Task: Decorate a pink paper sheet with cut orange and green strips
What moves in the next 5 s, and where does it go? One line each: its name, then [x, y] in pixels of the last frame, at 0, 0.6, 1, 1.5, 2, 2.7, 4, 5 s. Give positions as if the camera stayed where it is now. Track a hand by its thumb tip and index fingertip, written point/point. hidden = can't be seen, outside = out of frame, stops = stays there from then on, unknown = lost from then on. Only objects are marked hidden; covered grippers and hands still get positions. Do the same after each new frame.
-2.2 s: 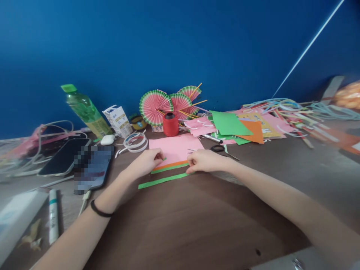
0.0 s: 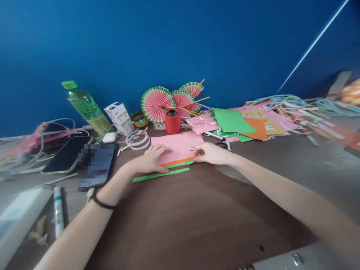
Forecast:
short green paper piece: [193, 161] [194, 164] [198, 167] stops
white tape roll: [138, 137] [138, 137] [138, 137] [138, 137] [138, 137] [141, 140] [182, 144] [174, 141]
left hand: [168, 171]/[173, 152] [167, 170]/[173, 152] [169, 170]/[173, 152] [171, 170]/[174, 151] [172, 170]/[174, 151] [139, 145]/[142, 141] [186, 157]/[187, 144] [177, 151]/[181, 142]
right hand: [195, 161]/[195, 160] [196, 165]/[199, 163] [204, 166]/[204, 166] [197, 168]/[200, 166] [197, 167]/[201, 165] [193, 150]/[197, 156] [193, 145]/[185, 130] [191, 147]/[190, 143]

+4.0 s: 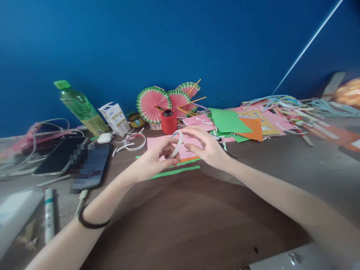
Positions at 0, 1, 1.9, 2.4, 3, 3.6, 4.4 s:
long green paper strip: [161, 175] [161, 175] [161, 175] [161, 175] [161, 175] [161, 175] [179, 171]
white tape roll: [176, 145] [168, 142] [145, 136] [140, 144] stops
short white tape piece: hidden hidden hidden [179, 154] [184, 162] [194, 165] [193, 167]
left hand: [179, 158]/[181, 145] [171, 152]/[176, 143] [151, 142]/[155, 137] [164, 147]/[165, 152] [178, 161]/[177, 166] [187, 165]/[184, 170] [185, 165]/[184, 170]
right hand: [187, 146]/[179, 131] [185, 148]/[184, 144] [186, 146]/[189, 146] [185, 151]/[185, 151] [186, 159]/[192, 162] [195, 165]/[201, 165] [195, 166]/[201, 167]

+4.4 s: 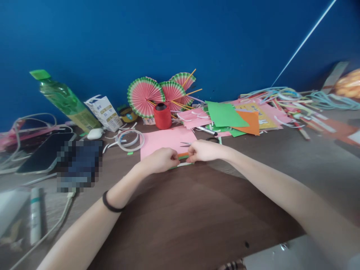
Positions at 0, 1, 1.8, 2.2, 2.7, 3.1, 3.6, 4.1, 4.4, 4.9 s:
long green paper strip: [170, 168] [131, 176] [126, 178] [160, 171] [166, 168] stops
short green paper piece: [188, 164] hidden [190, 163] [195, 161] [201, 159] hidden hidden hidden hidden hidden
white tape roll: [131, 140] [131, 140] [131, 140] [131, 140] [131, 140] [154, 131] [163, 137] [167, 142] [166, 141] [152, 138]
short white tape piece: [183, 164] [185, 164] [186, 163] [190, 162] [195, 160] stops
left hand: [178, 162]/[176, 167] [178, 163]/[176, 165] [178, 164]/[173, 164] [170, 159]/[167, 160] [132, 149]/[134, 149] [150, 137]/[153, 137] [168, 141]/[172, 138] [169, 147]/[176, 145] [169, 146]/[174, 142] [154, 139]/[159, 141]
right hand: [188, 163]/[194, 163] [190, 163]/[196, 161] [190, 160]/[197, 159] [185, 166]/[194, 162] [185, 150]/[192, 155] [181, 140]/[174, 128] [179, 147]/[168, 135] [179, 145]/[183, 145] stops

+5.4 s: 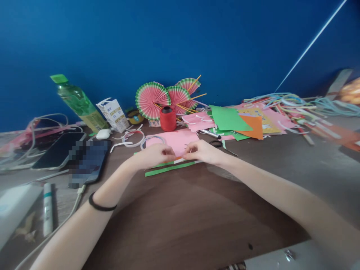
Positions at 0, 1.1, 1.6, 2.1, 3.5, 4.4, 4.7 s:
long green paper strip: [170, 168] [180, 166] [180, 166] [173, 169] stops
white tape roll: [154, 144] [154, 144] [154, 144] [153, 144] [168, 141] stops
left hand: [175, 157]/[174, 161] [175, 165]/[174, 169] [175, 166]/[172, 167] [156, 153]/[155, 151] [177, 145]/[177, 144] [173, 148]/[178, 147] [172, 148]/[178, 145]
right hand: [182, 158]/[184, 158] [186, 163]/[188, 164] [185, 164]/[191, 162] [188, 164]/[192, 163] [184, 154]/[172, 137] [183, 149]/[187, 150] [183, 150]/[186, 151]

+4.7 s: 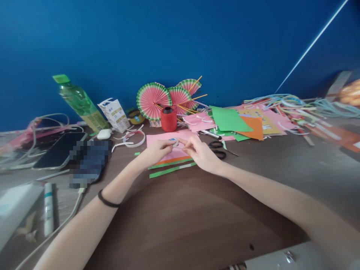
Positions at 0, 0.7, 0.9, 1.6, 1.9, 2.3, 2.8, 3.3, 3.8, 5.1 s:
long green paper strip: [175, 169] [175, 169] [175, 169] [184, 167] [189, 169] [187, 172] [185, 173] [183, 174] [183, 174] [193, 169]
white tape roll: [171, 143] [160, 137] [155, 142] [153, 145] [153, 145] [153, 145] [153, 145] [153, 145] [153, 145] [167, 136]
short white tape piece: hidden [174, 156] [171, 165] [187, 170] [188, 170] [178, 166] [180, 173] stops
left hand: [174, 148]/[179, 145] [162, 141]/[166, 138] [161, 148]/[162, 144] [167, 173]/[169, 177] [171, 174]/[166, 174] [175, 166]/[174, 171] [175, 173]/[175, 178] [176, 173]/[172, 179] [176, 174]/[172, 179] [165, 143]/[163, 144]
right hand: [185, 150]/[188, 151] [181, 154]/[184, 155] [177, 162]/[179, 163] [190, 165]/[191, 166] [191, 165]/[192, 166] [182, 162]/[185, 164] [182, 171]/[187, 172] [183, 172]/[188, 174] [183, 172]/[188, 174] [188, 147]/[183, 142]

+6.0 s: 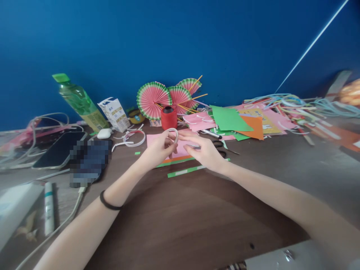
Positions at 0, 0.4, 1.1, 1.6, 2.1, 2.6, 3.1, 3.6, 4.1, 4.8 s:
long green paper strip: [194, 168] [194, 168] [194, 168] [194, 168] [194, 168] [194, 168] [179, 173] [180, 172] [179, 175] [188, 160]
white tape roll: [171, 139] [172, 140] [174, 146] [175, 146] [167, 140] [155, 144] [151, 147] stops
left hand: [179, 145]/[177, 142] [180, 146]/[180, 146] [181, 152]/[182, 152] [181, 151]/[182, 153] [170, 142]/[170, 147] [161, 149]/[162, 150] [164, 173]/[164, 174] [172, 176]/[172, 176] [171, 179]/[172, 174] [177, 162]/[176, 162]
right hand: [187, 147]/[177, 138] [186, 146]/[185, 146] [185, 148]/[182, 149] [187, 147]/[184, 149] [184, 148]/[183, 149] [183, 161]/[176, 157] [180, 176]/[177, 171] [181, 174]/[179, 169] [181, 176]/[180, 172] [185, 162]/[181, 161]

